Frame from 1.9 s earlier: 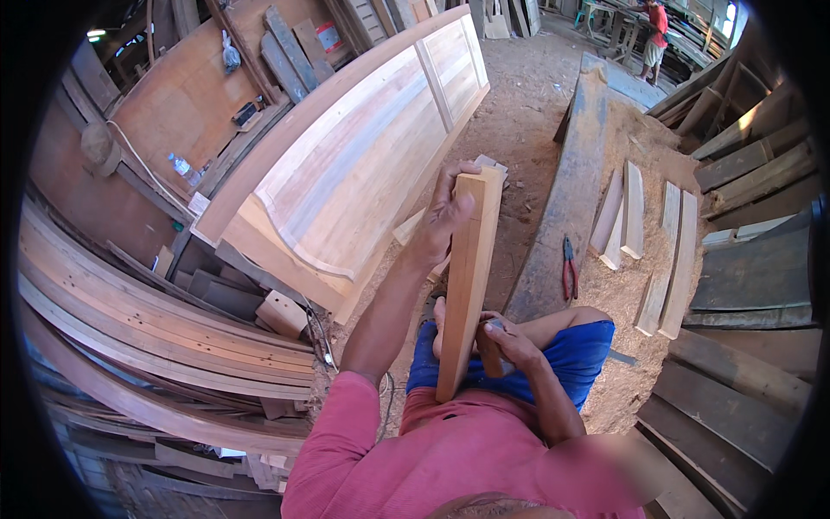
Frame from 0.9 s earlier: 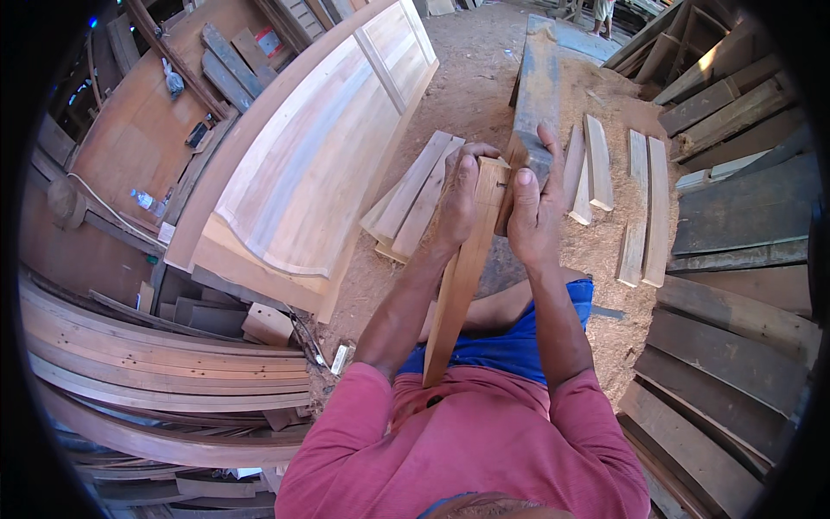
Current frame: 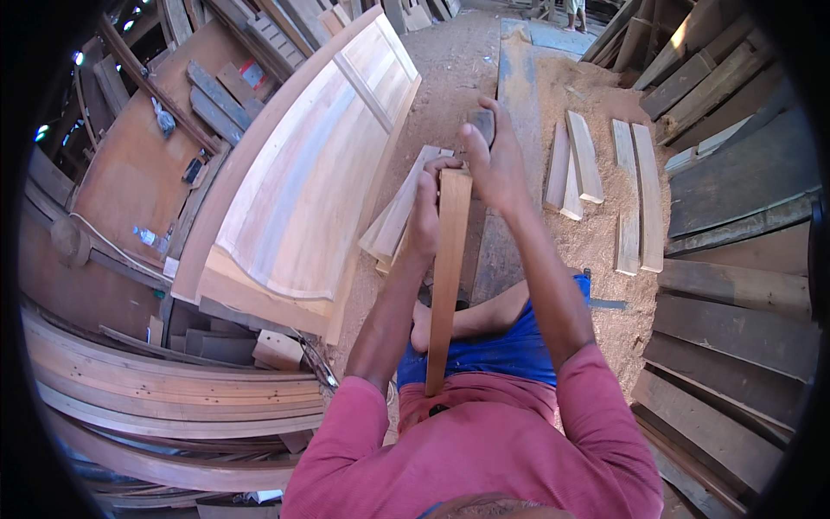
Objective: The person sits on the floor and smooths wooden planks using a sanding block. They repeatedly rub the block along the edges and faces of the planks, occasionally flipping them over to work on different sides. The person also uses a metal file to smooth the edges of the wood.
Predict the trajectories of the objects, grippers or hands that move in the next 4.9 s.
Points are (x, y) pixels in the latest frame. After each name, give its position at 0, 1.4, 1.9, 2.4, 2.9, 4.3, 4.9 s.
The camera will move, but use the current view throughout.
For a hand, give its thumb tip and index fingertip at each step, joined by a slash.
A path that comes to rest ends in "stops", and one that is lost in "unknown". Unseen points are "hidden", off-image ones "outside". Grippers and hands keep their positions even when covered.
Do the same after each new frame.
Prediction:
light wooden plank: (447, 272) (522, 192) (524, 208) (533, 232) (525, 232) (492, 253) (472, 257)
dark wooden sanding block: (479, 136) (564, 206) (568, 178) (580, 160) (570, 245) hidden (494, 323)
left hand: (419, 172)/(459, 167) (545, 240)/(502, 132) (539, 260)/(502, 144) (544, 285)/(520, 164) (538, 290)/(510, 170) (486, 347)/(486, 322) (482, 306)/(467, 282)
right hand: (472, 127)/(488, 100) (571, 183)/(576, 142) (551, 169)/(567, 128) (573, 126)/(561, 110) (569, 233)/(573, 177) (521, 282)/(495, 277) (492, 292)/(478, 289)

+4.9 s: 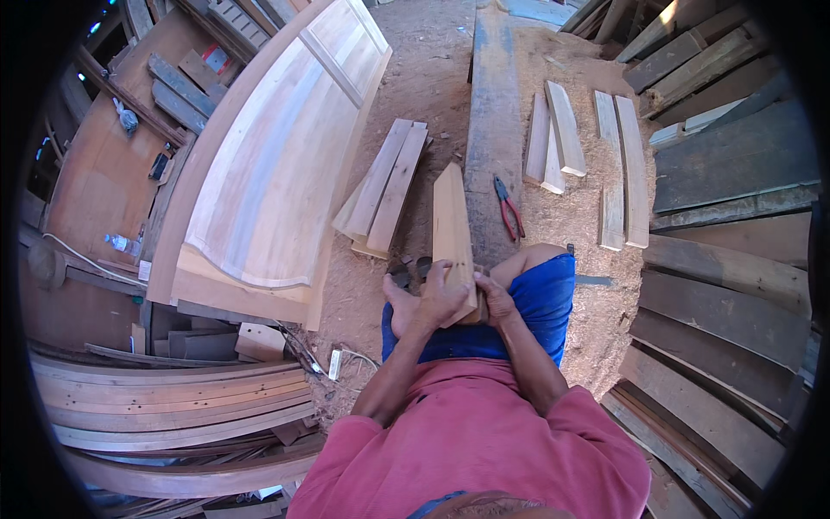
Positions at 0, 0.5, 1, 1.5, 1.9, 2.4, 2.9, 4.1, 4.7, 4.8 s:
light wooden plank: (451, 239) (473, 215) (476, 226) (488, 216) (488, 217) (483, 219) (477, 215) (485, 224) (484, 216) (489, 208)
dark wooden sanding block: (477, 306) (491, 283) (496, 282) (510, 273) (511, 272) (502, 277) (490, 318) (501, 299) (493, 323) (493, 328)
left hand: (464, 290)/(447, 264) (457, 269)/(457, 249) (455, 273)/(477, 266) (471, 251)/(503, 258) (469, 251)/(501, 259) (455, 259)/(493, 263) (458, 256)/(492, 261) (466, 263)/(495, 270) (466, 246)/(492, 258) (471, 234)/(496, 246)
right hand: (474, 275)/(459, 270) (480, 261)/(482, 244) (490, 257)/(498, 244) (502, 261)/(513, 242) (502, 265)/(514, 245) (493, 277)/(508, 254) (478, 325)/(491, 294) (493, 289)/(505, 270) (485, 323)/(497, 301) (487, 318)/(496, 298)

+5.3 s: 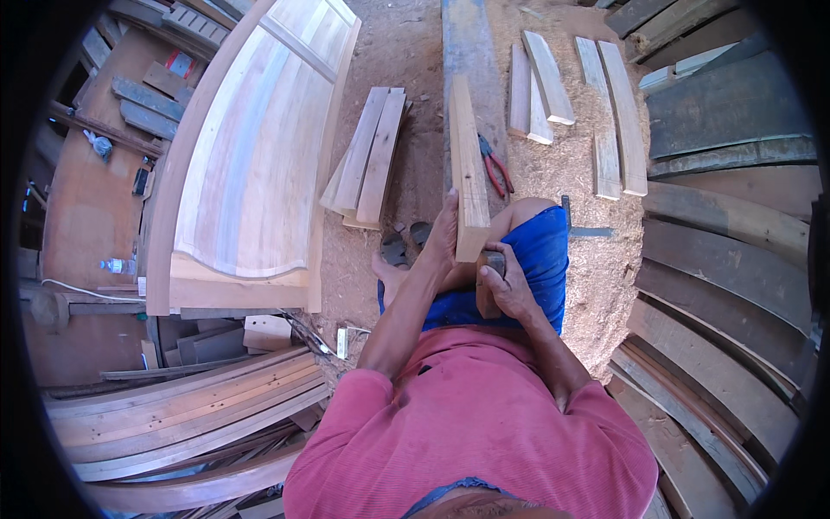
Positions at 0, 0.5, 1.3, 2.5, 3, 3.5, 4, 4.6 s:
light wooden plank: (467, 163) (464, 191) (346, 149) (396, 239) (408, 232) (371, 204) (455, 170) (466, 191)
dark wooden sanding block: (490, 279) (514, 254) (506, 242) (408, 110) (433, 50) (496, 230) (488, 211) (488, 243)
left hand: (453, 191)/(478, 194) (416, 226)/(439, 187) (252, 122)/(291, 76) (349, 139)/(393, 133) (363, 135)/(390, 123) (313, 128)/(342, 108) (450, 222)/(414, 199) (448, 246)/(458, 243)
right hand: (484, 267)/(490, 245) (532, 227)/(511, 191) (525, 214)/(507, 189) (397, 114)/(422, 58) (413, 34)/(425, 13) (507, 206)/(494, 195) (511, 178)/(488, 165) (486, 223)/(485, 204)

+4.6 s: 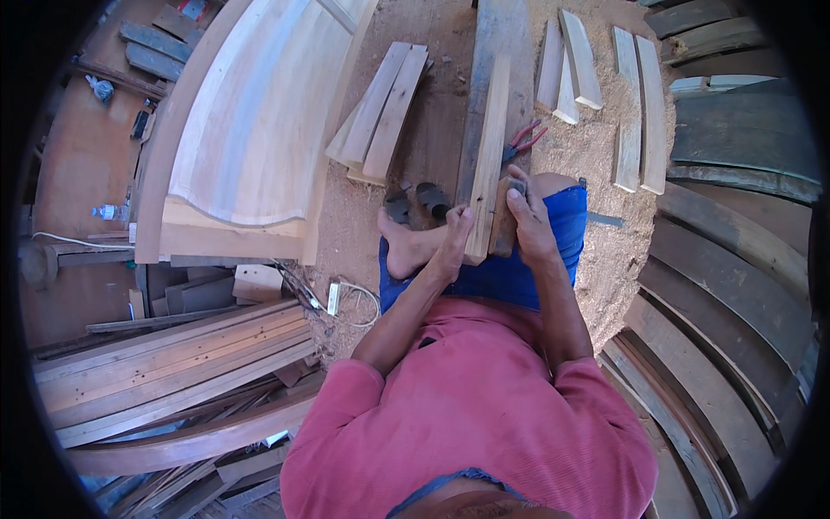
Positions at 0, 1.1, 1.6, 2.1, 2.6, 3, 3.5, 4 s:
light wooden plank: (488, 156) (492, 158) (449, 203) (448, 197) (434, 183) (383, 197) (379, 218) (371, 215)
dark wooden sanding block: (507, 213) (510, 183) (484, 201) (491, 201) (460, 218) (434, 243) (425, 140) (404, 120)
left hand: (463, 210)/(472, 208) (478, 215)/(431, 199) (422, 263)/(423, 239) (467, 168)/(476, 168) (433, 186)/(404, 114) (386, 94)/(351, 46) (359, 122)/(361, 60) (344, 113)/(342, 65)
right hand: (509, 192)/(508, 172) (501, 170)/(512, 157) (482, 176)/(484, 168) (500, 177)/(492, 170) (455, 179)/(434, 163) (414, 228)/(397, 204) (406, 165)/(429, 70) (376, 129)/(407, 57)

